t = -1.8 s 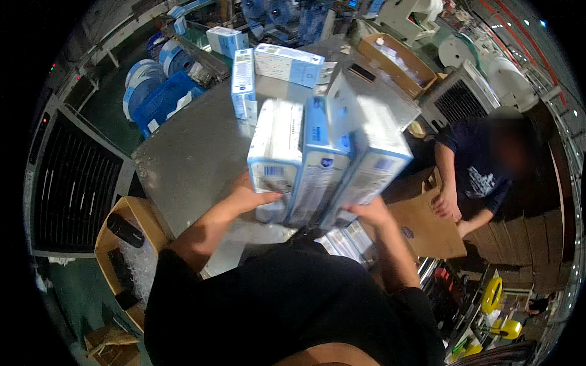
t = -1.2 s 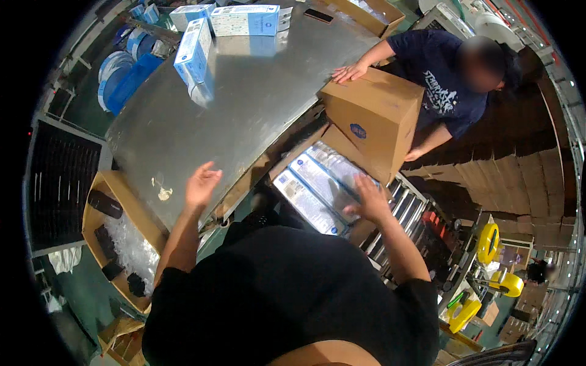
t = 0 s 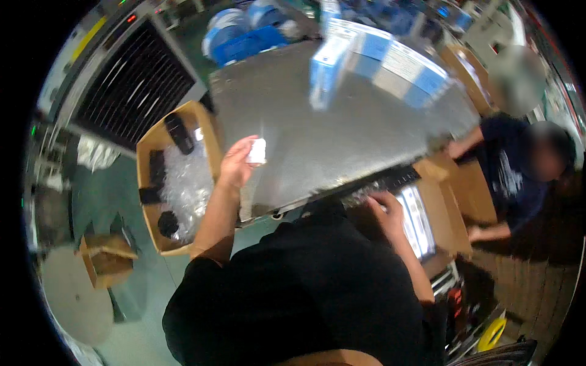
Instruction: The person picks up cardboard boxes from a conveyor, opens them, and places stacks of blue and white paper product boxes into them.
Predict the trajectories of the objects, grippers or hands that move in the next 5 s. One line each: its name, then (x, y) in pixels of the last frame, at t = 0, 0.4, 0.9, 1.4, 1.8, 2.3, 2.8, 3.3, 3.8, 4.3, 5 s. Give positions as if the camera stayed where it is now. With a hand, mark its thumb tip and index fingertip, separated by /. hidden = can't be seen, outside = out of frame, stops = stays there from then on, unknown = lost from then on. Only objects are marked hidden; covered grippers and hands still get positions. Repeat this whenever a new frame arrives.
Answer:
brown cardboard box: (427, 224) (427, 224) (432, 226) (425, 224) (417, 239) (455, 299) (460, 322) (457, 334) hidden hidden hidden
small clear plastic packet: (257, 151) (390, 224) hidden hidden hidden hidden hidden hidden hidden hidden hidden
brown cardboard box: hidden hidden hidden hidden hidden outside outside outside outside (461, 310) (456, 279)
left hand: (249, 144)/(255, 137) (359, 194)/(361, 184) (367, 212)/(376, 182) (379, 214)/(401, 193) (370, 226)/(379, 203) (417, 291)/(435, 268) (432, 312)/(451, 297) (382, 257)/(386, 248) (411, 243)/(415, 239) (428, 179)/(427, 173) (418, 192)/(409, 174)
right hand: (369, 201)/(372, 196) (394, 221)/(395, 224) (421, 235)/(429, 234) (432, 246)/(448, 240) (395, 265)/(412, 260) (437, 297)/(448, 298) (436, 320)/(442, 323) outside outside outside (429, 293)/(432, 298)

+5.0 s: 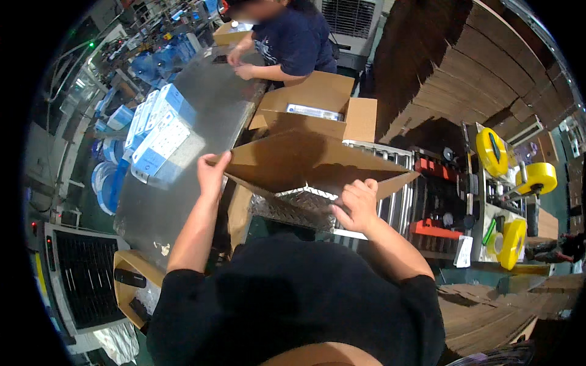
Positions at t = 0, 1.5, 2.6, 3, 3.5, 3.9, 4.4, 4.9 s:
brown cardboard box: (311, 174) (290, 168) (256, 172) (268, 182) (257, 177) (257, 173) (241, 168) (241, 168)
left hand: (231, 159)/(218, 157) (235, 165)/(246, 168) (227, 178)/(224, 179) (234, 180)/(230, 181) (235, 182)/(232, 183) (232, 182)/(230, 183) (189, 181)/(184, 181) (147, 134)/(144, 135)
right hand: (332, 207)/(342, 207) (310, 191)/(312, 172) (247, 172)/(254, 180) (111, 305)/(86, 268) (110, 257)/(103, 230) (117, 265)/(98, 243) (99, 239)/(86, 237) (226, 174)/(228, 168)

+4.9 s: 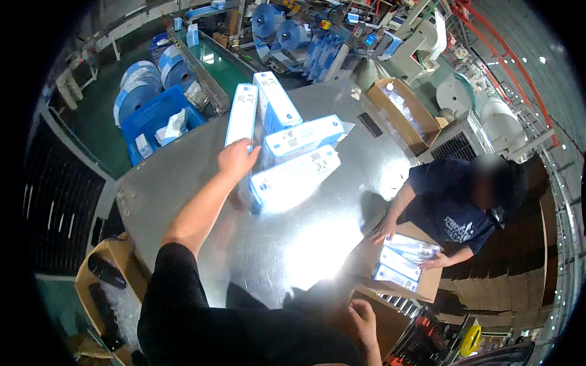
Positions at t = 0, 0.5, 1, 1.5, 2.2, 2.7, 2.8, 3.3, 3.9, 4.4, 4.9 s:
stack of three blue and white packs: (293, 151) (298, 151) (283, 251) (285, 283) (365, 329) (360, 303) stops
small clear plastic packet: hidden hidden hidden hidden hidden hidden hidden (145, 328) (344, 307) hidden hidden
stack of three blue and white packs: hidden hidden hidden hidden hidden (250, 160) (250, 160) (250, 160) (250, 160) (262, 163) (278, 155)
left hand: (259, 147)/(250, 140) (305, 133)/(298, 129) (256, 257)/(256, 239) (240, 284)/(245, 265) (287, 296)/(288, 278) (141, 316)/(137, 312) (135, 325)/(133, 326) (152, 338)/(147, 335) (337, 306)/(339, 294) (245, 198)/(250, 160) (283, 141)/(276, 129)
right hand: (348, 308)/(352, 301) (339, 274)/(339, 273) (312, 279)/(315, 269) (311, 299)/(313, 267) (372, 318)/(384, 303) (352, 296)/(355, 298) (343, 302)/(350, 301) (364, 309)/(367, 306) (332, 308)/(328, 305) (333, 321)/(339, 313) (346, 278)/(351, 269)

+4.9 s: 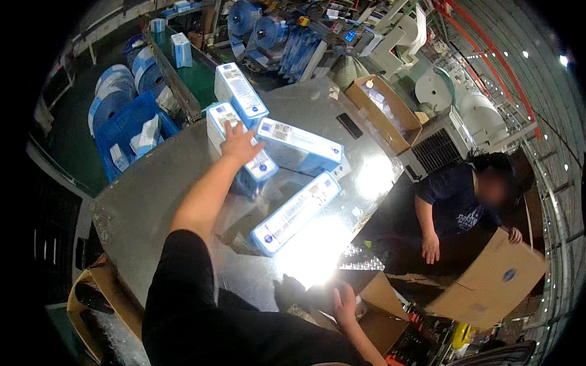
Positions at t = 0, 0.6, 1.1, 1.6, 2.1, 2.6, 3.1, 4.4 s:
brown cardboard box: (368, 309) (368, 309) (368, 309) (368, 309) (366, 313) (365, 317) (345, 305) (401, 330)
stack of three blue and white packs: (256, 165) (292, 227) (281, 258) (284, 283) (400, 327) (350, 314) (363, 308) hidden
left hand: (262, 150)/(254, 136) (280, 120)/(275, 111) (255, 281)/(253, 267) (241, 278)/(244, 259) (335, 356)/(336, 342) (327, 331)/(323, 316) (323, 312)/(345, 293) (384, 339)/(395, 321)
right hand: (334, 291)/(338, 281) (289, 280)/(299, 259) (288, 290)/(304, 262) (312, 304)/(304, 282) (412, 348)/(421, 322) (356, 338)/(363, 317) (374, 315)/(382, 305) (403, 345)/(410, 342)

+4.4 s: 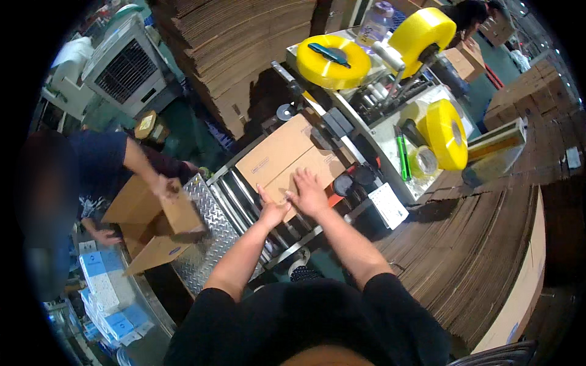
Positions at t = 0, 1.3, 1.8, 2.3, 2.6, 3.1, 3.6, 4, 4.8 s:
brown cardboard box: (522, 288) outside (190, 328) (175, 328) (200, 315) (188, 301) (192, 285) (171, 305) (178, 298)
left hand: (285, 205)/(254, 188) (158, 309)/(152, 281) (148, 320)/(140, 322) (172, 346)/(157, 335) (223, 340)/(217, 324) (179, 306)/(168, 298) (162, 310)/(172, 298) (154, 313)/(158, 303) (164, 301)/(168, 299)
right hand: (289, 193)/(296, 173) outside (223, 300)/(214, 292) (215, 318)/(222, 312) (215, 308)/(207, 300) (232, 250)/(236, 235) (247, 260)/(243, 240) (188, 278)/(186, 263) (220, 320)/(218, 310)

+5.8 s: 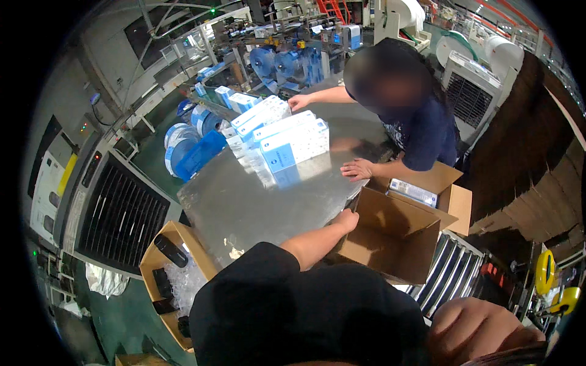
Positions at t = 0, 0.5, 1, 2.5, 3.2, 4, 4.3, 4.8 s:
brown cardboard box: (389, 236) (389, 235) (389, 237) (382, 248) stops
stack of three blue and white packs: hidden hidden (278, 129) (219, 76) (257, 119) (246, 179) (283, 143) (388, 239)
left hand: (354, 214)/(349, 215) (352, 214)/(347, 217) (352, 215)/(347, 215) (285, 143)/(277, 142) (285, 144)/(277, 124) (251, 206)/(258, 208) (280, 209)/(279, 189) (308, 227)/(305, 209)

